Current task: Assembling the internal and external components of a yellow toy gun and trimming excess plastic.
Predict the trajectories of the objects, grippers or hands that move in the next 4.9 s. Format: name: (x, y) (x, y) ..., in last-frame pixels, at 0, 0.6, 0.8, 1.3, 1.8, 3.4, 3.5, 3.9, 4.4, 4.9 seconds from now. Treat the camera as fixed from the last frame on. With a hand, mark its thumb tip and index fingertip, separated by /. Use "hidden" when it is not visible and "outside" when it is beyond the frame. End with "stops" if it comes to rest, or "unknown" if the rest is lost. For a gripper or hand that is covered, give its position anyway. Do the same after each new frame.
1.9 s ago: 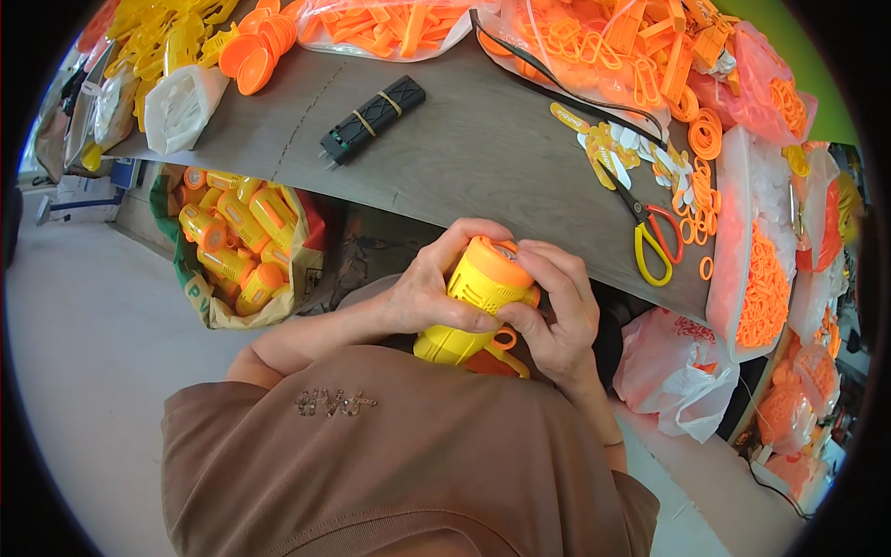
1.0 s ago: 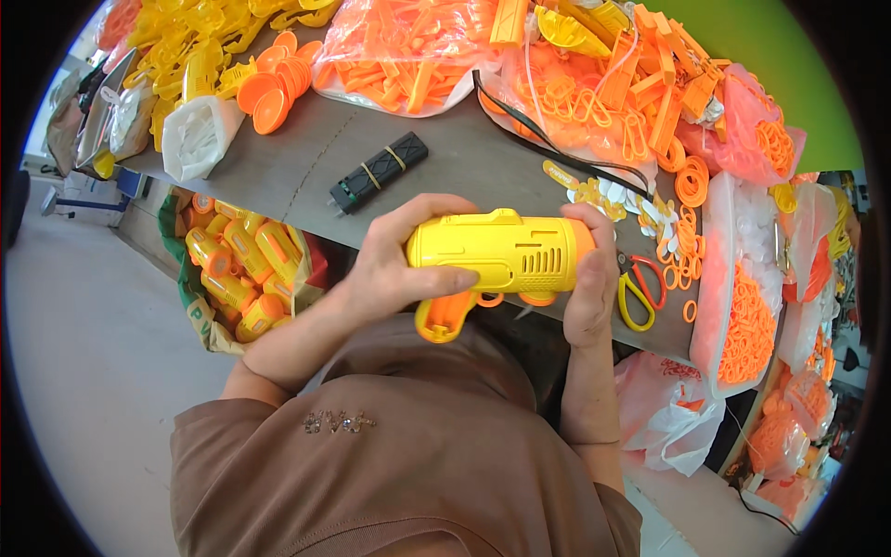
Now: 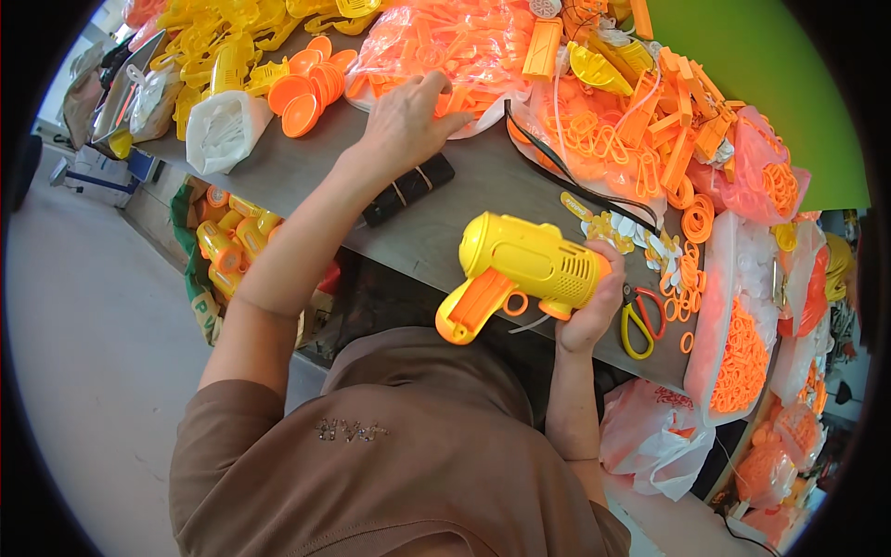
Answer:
yellow and orange toy gun: (529, 262) (516, 266) (518, 271) (511, 273) (518, 273) (535, 252) (536, 252) (542, 248) (521, 280) (493, 337)
orange plastic strip: hidden (478, 163) (505, 228) (517, 235) (522, 237) hidden hidden hidden (531, 246) (496, 301)
round orange cap: hidden hidden hidden hidden hidden (293, 96) (295, 95) (275, 95) (461, 262) (424, 321)
left hand: (471, 121)/(442, 94) (486, 151)/(472, 134) (504, 219)/(487, 211) (513, 235)/(522, 221) (513, 284)/(524, 225) (321, 115)/(307, 108) (322, 116)/(310, 112) (266, 104)/(276, 101) (450, 208)/(478, 215) (450, 270)/(484, 259)
right hand: (617, 275)/(593, 244) (603, 271)/(581, 243) (604, 268)/(582, 239) (588, 266)/(568, 241) (588, 261)/(567, 242) (618, 262)/(596, 239) (619, 263)/(596, 239) (625, 264)/(601, 238) (614, 300)/(594, 265) (581, 358)/(569, 312)

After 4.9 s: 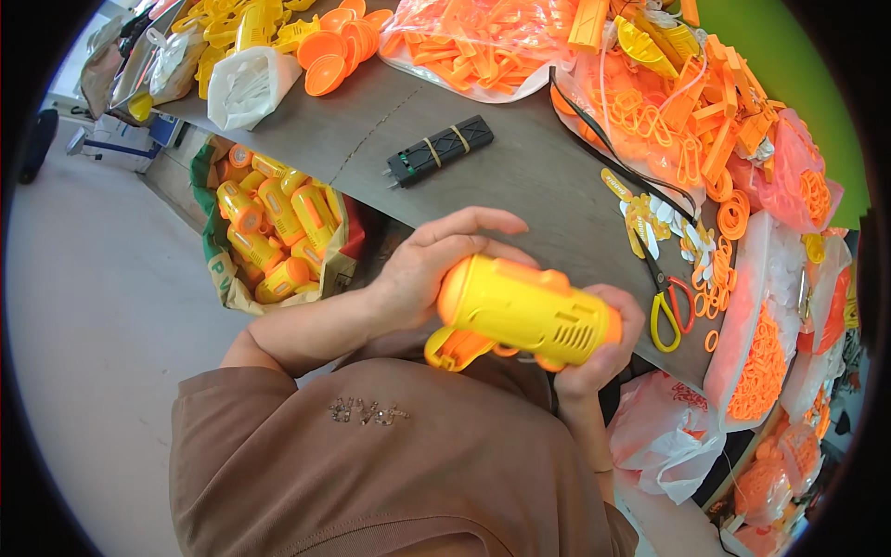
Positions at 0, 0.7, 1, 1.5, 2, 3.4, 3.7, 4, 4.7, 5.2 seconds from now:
yellow and orange toy gun: (523, 312) (503, 392) (550, 262) (555, 220) (560, 207) (544, 207) stops
orange plastic strip: (529, 274) (516, 374) (564, 232) (560, 184) (564, 172) hidden hidden hidden (548, 174) (550, 173)
round orange cap: (451, 290) (438, 364) (489, 230) (507, 199) (512, 184) hidden hidden hidden hidden hidden
orange oval trim ring: hidden hidden hidden hidden hidden (547, 203) (547, 205) (541, 202) (527, 202) (533, 204)
red and yellow handled scissors: (661, 284) (661, 284) (661, 284) (661, 284) (661, 284) (661, 284) (661, 284) (661, 284) (679, 308) (657, 294)
left hand: (484, 237)/(520, 228) (539, 293)/(554, 335) (522, 142)/(564, 196) (528, 236)/(543, 173) (535, 223)/(537, 154) (538, 229)/(544, 170) (547, 224)/(549, 168) (528, 189)/(539, 170) (504, 184)/(511, 165) (509, 188)/(515, 166)
right hand: (615, 343)/(604, 293) (558, 451)/(563, 408) (619, 289)/(626, 259) (638, 205)/(643, 205) (629, 122)/(639, 116) (572, 203)/(573, 195) (576, 202)/(577, 201) (565, 207)/(570, 212) (644, 287)/(657, 278) (637, 232)/(650, 236)

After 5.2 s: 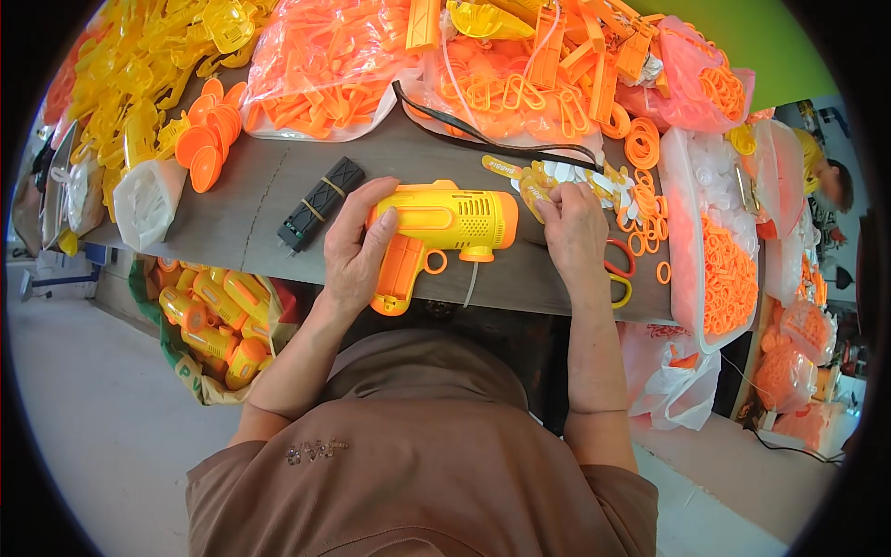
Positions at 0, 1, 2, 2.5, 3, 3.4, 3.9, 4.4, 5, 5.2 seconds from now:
yellow and orange toy gun: (440, 219) (434, 219) (416, 217) (415, 218) (418, 216) (419, 217) (432, 224) (449, 221) (433, 211) (430, 209)
round orange cap: hidden (372, 220) hidden hidden hidden hidden (373, 226) (493, 216) (492, 208) (488, 205)
yellow Bubble sticker: (546, 203) (453, 303) (428, 217) (426, 217) (429, 218) (428, 219) (425, 219) hidden hidden hidden
left hand: (391, 216)/(393, 191) (442, 305)/(446, 306) (390, 254)/(400, 222) (389, 251)/(405, 216) (390, 252)/(410, 218) (384, 252)/(408, 220) (400, 245)/(387, 188) (320, 208)/(319, 176) (414, 237)/(417, 197) (413, 234)/(413, 196)
right hand: (542, 201)/(557, 200) (470, 318)/(472, 305) (448, 230)/(444, 199) (444, 229)/(440, 196) (455, 237)/(453, 204) (461, 252)/(447, 202) (477, 245)/(507, 180) (368, 258)/(346, 210) (499, 85)/(492, 75) (507, 79)/(506, 71)

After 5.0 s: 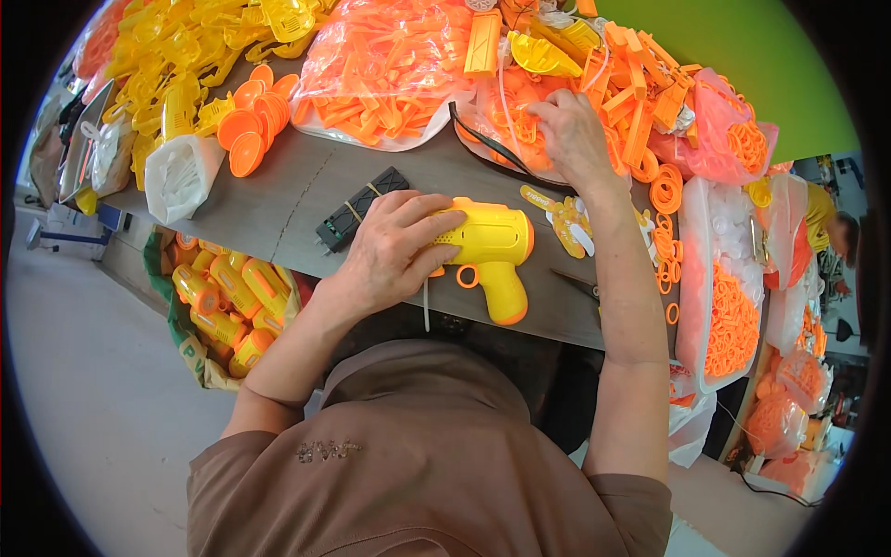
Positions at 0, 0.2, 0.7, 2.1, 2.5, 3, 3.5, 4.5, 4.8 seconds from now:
yellow and orange toy gun: (473, 233) (471, 230) (475, 230) (476, 234) (473, 234) (475, 233) (476, 238) (479, 257) (479, 257)
orange oval trim ring: hidden hidden (567, 121) (479, 236) (479, 237) (481, 238) (490, 242) stops
yellow Bubble sticker: hidden hidden hidden hidden hidden hidden (583, 235) (531, 250) (512, 305)
left hand: (451, 255)/(459, 217) (450, 251)/(456, 215) (450, 246)/(460, 209) (447, 263)/(469, 226) (445, 269)/(471, 230) (447, 268)/(473, 239) (451, 267)/(465, 210) (521, 254)/(520, 235) (493, 299)/(481, 309)
right hand: (543, 118)/(538, 108) (552, 114)/(552, 107) (569, 114)/(571, 110) (503, 255)/(495, 226) (507, 255)/(496, 230) (506, 259)/(497, 232) (593, 250)/(597, 232) (545, 267)/(558, 216) (531, 309)/(548, 254)

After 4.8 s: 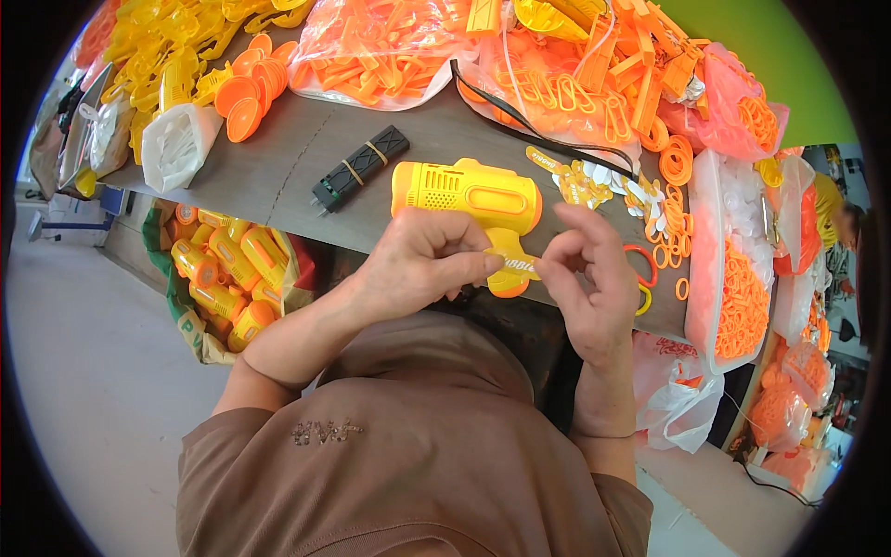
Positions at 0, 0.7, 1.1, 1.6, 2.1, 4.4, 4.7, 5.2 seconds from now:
yellow and orange toy gun: (471, 196) (479, 197) (479, 196) (479, 196) (479, 196) (377, 317) (217, 263) (248, 232)
yellow Bubble sticker: (518, 265) (550, 202) (503, 203) (500, 204) (499, 204) hidden hidden hidden
left hand: (497, 258)/(484, 269) (452, 227)/(473, 196) (449, 230)/(476, 198) (447, 232)/(480, 204) (442, 231)/(481, 205) (390, 359)/(395, 299) (211, 272)/(216, 254) (266, 230)/(240, 225)
right hand: (538, 270)/(556, 211) (555, 214)/(565, 185) (516, 214)/(528, 168) (510, 217)/(530, 172) (507, 219)/(524, 174) (405, 331)/(409, 268) (401, 324)/(388, 282) (400, 330)/(392, 302)

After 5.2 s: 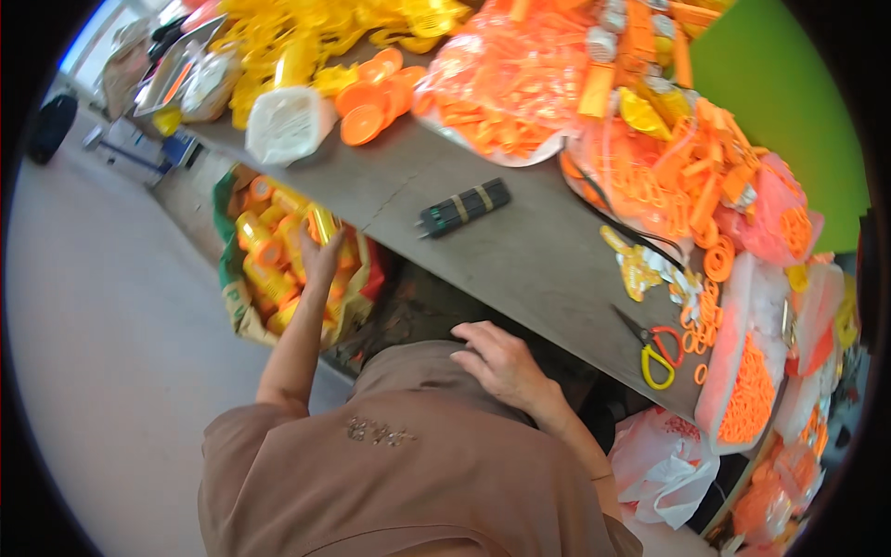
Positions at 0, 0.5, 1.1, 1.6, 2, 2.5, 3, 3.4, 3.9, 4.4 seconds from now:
yellow toy gun shell half: hidden hidden (649, 116) (670, 134) (535, 258) (549, 244) (547, 245) (561, 246) stops
left hand: (340, 231)/(313, 218) (355, 211)/(343, 196) (352, 205)/(349, 189) (291, 202)/(279, 186) outside outside (459, 421)/(538, 365) (536, 278)/(557, 209) (529, 277)/(540, 195) (526, 281)/(538, 195)
right hand: (459, 358)/(459, 331) (459, 362)/(464, 335) (638, 138)/(653, 118) (713, 153)/(689, 170) (584, 286)/(589, 285) (597, 267)/(592, 250) (610, 288)/(617, 275) (595, 292)/(609, 269) (670, 283)/(679, 270) (733, 279)/(735, 276)

